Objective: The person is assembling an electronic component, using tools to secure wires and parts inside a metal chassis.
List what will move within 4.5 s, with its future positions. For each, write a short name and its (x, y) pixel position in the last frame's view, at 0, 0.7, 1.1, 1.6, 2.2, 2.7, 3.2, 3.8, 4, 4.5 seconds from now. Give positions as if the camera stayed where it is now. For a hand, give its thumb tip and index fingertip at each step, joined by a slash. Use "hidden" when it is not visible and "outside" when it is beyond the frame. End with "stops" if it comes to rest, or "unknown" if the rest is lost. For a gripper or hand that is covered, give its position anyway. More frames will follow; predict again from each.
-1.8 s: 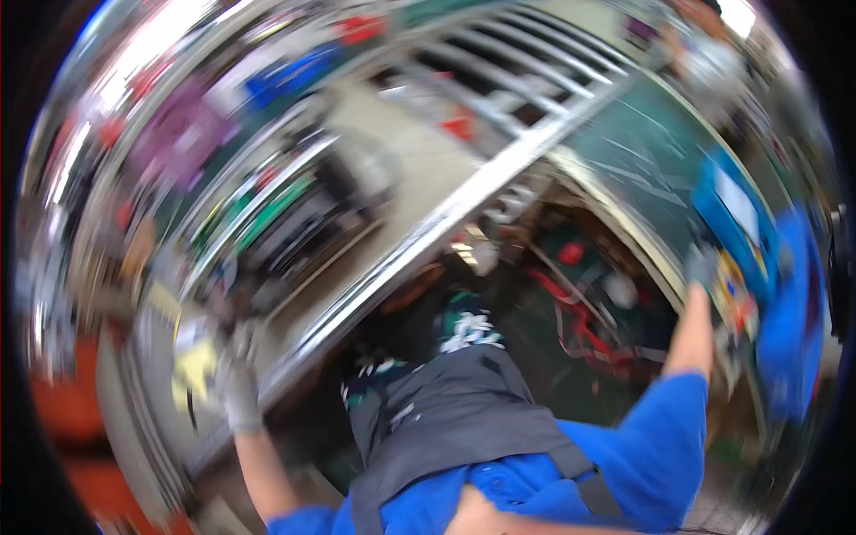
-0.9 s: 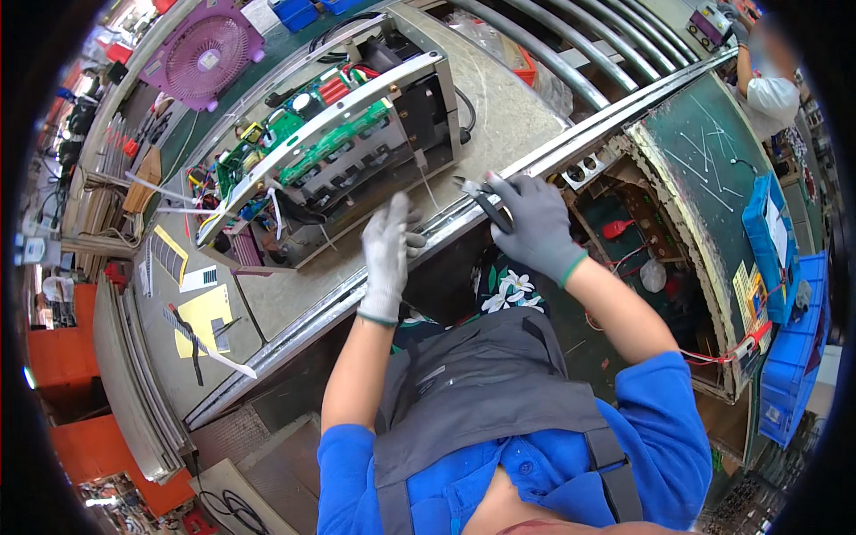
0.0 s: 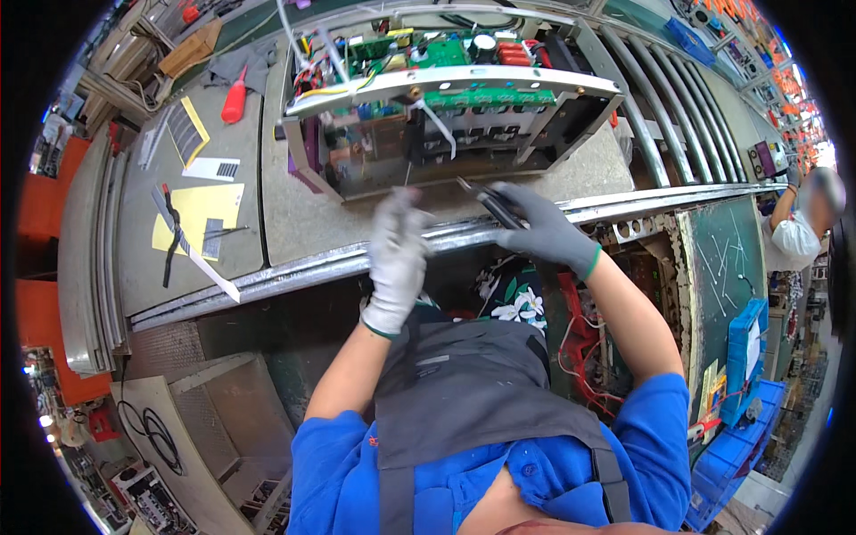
open metal chassis with circuit boards: (448, 104) (448, 104) (448, 104) (448, 104) (448, 104) (448, 104) (448, 104) (455, 166) (449, 166) (456, 172)
black-handled wire cutters: (492, 203) (464, 199) (463, 156) (434, 115) (430, 54) (357, 72) (353, 83) (604, 32) (540, 84) (496, 111)
white zip tie offcuts: hidden (378, 198) (444, 142) (287, 130) (216, 93) (290, 68) (271, 36) (375, 70) (384, 56) (396, 61)
left hand: (419, 208)/(420, 193) (379, 205)/(382, 206) (423, 168)/(439, 96) (292, 108)/(293, 146) (200, 70)/(238, 78) (288, 68)/(307, 58) (272, 32)/(285, 42) (355, 80)/(353, 107) (369, 63)/(390, 79) (396, 64)/(408, 91)
right hand: (500, 235)/(495, 191) (479, 229)/(470, 177) (464, 172)/(480, 99) (460, 134)/(431, 57) (468, 68)/(404, 18) (404, 78)/(349, 45) (410, 82)/(357, 69) (648, 27)/(561, 16) (573, 98)/(522, 45) (544, 118)/(488, 83)

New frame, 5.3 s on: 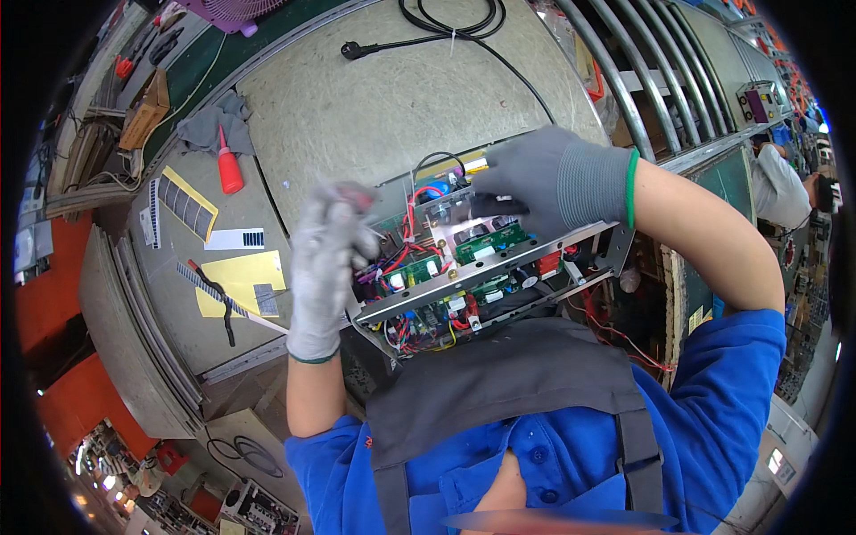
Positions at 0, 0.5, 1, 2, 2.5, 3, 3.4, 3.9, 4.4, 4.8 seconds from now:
open metal chassis with circuit boards: (475, 251) (475, 251) (475, 251) (484, 254) (455, 232) (435, 185) (452, 176) (446, 174) (454, 236) (447, 221)
black-handled wire cutters: (492, 205) (442, 218) (451, 185) (446, 180) (547, 173) (511, 95) (654, 158) (589, 170) stops
white zip tie offcuts: (354, 207) (414, 221) (407, 173) (386, 177) (355, 360) hidden hidden hidden hidden hidden
left hand: (341, 196)/(360, 190) (405, 239)/(406, 220) (402, 185)/(412, 160) (382, 183)/(392, 182) (368, 352)/(373, 349) (381, 278)/(387, 276) (361, 338)/(368, 329) (329, 247)/(295, 228) (325, 257)/(303, 226) (238, 299)/(221, 304)
right hand: (529, 218)/(496, 194) (472, 218)/(438, 202) (484, 187)/(455, 167) (475, 194)/(454, 188) (555, 185)/(526, 159) (503, 117)/(492, 90) (640, 166)/(657, 145) (554, 194)/(540, 164) (533, 266)/(535, 253) (528, 229)/(529, 213)

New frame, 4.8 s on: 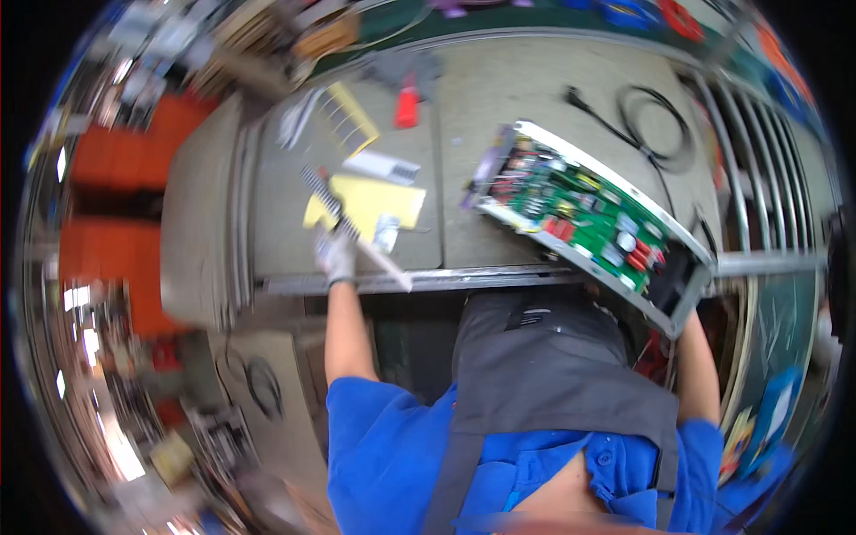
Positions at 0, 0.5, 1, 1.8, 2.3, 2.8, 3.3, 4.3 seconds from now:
open metal chassis with circuit boards: (588, 225) (603, 230) (603, 230) (619, 244) (622, 245) (630, 245) (630, 259) (626, 252)
black pliers with red tip: (334, 211) (305, 164) (716, 386) (634, 296) (613, 286) (616, 290) (620, 286) (619, 310)
left hand: (349, 224)/(327, 223) (289, 175)/(294, 166) (664, 381)/(685, 381) (666, 283)/(694, 254) (669, 290)/(710, 247) (677, 294)/(710, 259) (691, 293)/(716, 270) (691, 286)/(714, 264)
right hand: (640, 271)/(642, 259) (682, 360)/(685, 347) (701, 364)/(691, 350) (614, 298)/(607, 293) (603, 285)/(620, 272) (604, 280)/(611, 276) (603, 290)/(614, 283) (603, 311)/(602, 308)

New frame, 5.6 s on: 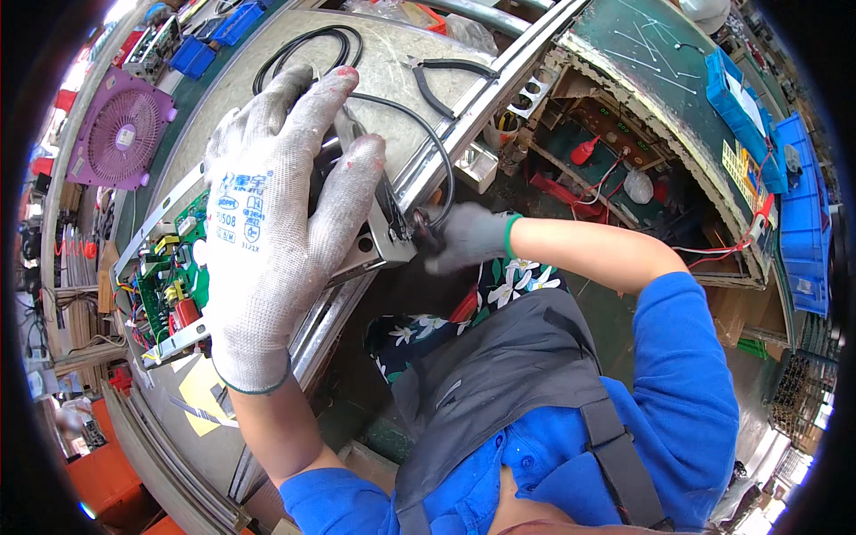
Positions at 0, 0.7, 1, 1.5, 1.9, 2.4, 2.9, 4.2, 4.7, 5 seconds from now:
open metal chassis with circuit boards: (267, 234) (266, 239) (266, 239) (270, 237) (266, 237) (246, 231) stops
black pliers with red tip: (428, 238) (437, 264) (424, 237) (438, 267) (423, 235) (473, 208) hidden (222, 440) stops
thin metal tweezers: hidden hidden hidden hidden hidden hidden (220, 406) (225, 358) stops
left hand: (349, 148)/(341, 80) (346, 147)/(341, 81) (345, 147)/(340, 82) (346, 145)/(338, 78) (352, 150)/(340, 84) (386, 216)/(347, 142) (400, 359)/(341, 334) (249, 374)/(230, 366) stops
right hand: (426, 259)/(432, 243) (431, 283)/(446, 286) (421, 271)/(434, 262) (426, 276)/(450, 288) (423, 260)/(436, 248) (473, 223)/(468, 208) (599, 140)/(567, 133) (236, 347)/(231, 339) (233, 343)/(228, 339) (229, 344)/(229, 338)

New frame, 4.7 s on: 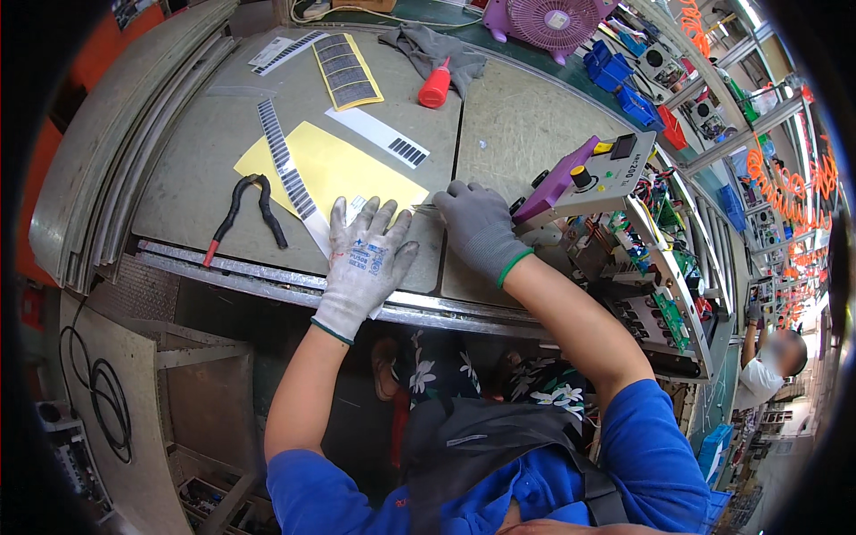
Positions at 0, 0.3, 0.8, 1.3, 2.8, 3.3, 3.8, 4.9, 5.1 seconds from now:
open metal chassis with circuit boards: (629, 247) (629, 247) (629, 247) (635, 265) (626, 236) stops
thin metal tweezers: (428, 206) (426, 207) (697, 236) (655, 156) (367, 199) (334, 191) (328, 221) outside outside
small white barcode label: hidden hidden hidden hidden hidden hidden (309, 216) outside outside
left hand: (411, 246)/(405, 213) (410, 248)/(401, 216) (420, 212)/(411, 175) (611, 104)/(605, 89) (341, 247)/(336, 221) (339, 241)/(304, 198) (338, 243)/(277, 198) (329, 252)/(283, 215) (329, 261)/(287, 221)
right hand: (446, 216)/(444, 206) (440, 209)/(442, 206) (680, 254)/(679, 243) (649, 175)/(649, 161) (383, 207)/(382, 201) (353, 187)/(349, 187) (354, 238)/(352, 227) (560, 1)/(564, 6) (593, 4)/(597, 9)

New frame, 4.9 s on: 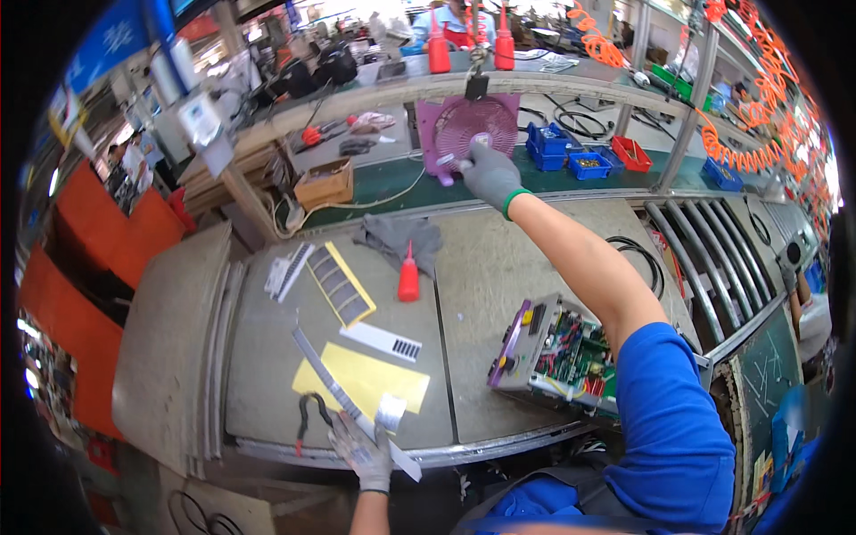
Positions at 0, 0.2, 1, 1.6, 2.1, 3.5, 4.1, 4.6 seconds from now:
open metal chassis with circuit boards: (562, 354) (562, 354) (562, 354) (587, 327) (627, 350) (596, 323) stops
thin metal tweezers: (460, 162) (489, 133) (573, 150) (700, 306) (666, 353) (410, 337) (405, 336) (426, 375)
small white barcode label: (445, 159) (477, 125) (558, 141) (711, 297) (672, 341) hidden hidden hidden
left hand: (379, 427)/(339, 413) (381, 433)/(343, 414) (386, 423)/(350, 408) (492, 250)/(478, 240) (701, 324)/(690, 308) (430, 369)/(407, 346) (432, 370)/(411, 351) (422, 373)/(403, 350)
right hand: (459, 165)/(466, 163) (489, 136)/(496, 135) (586, 161)/(585, 156) (697, 317)/(693, 314) (667, 362)/(661, 361) (416, 338)/(417, 333) (413, 338)/(414, 333) (428, 386)/(422, 372)

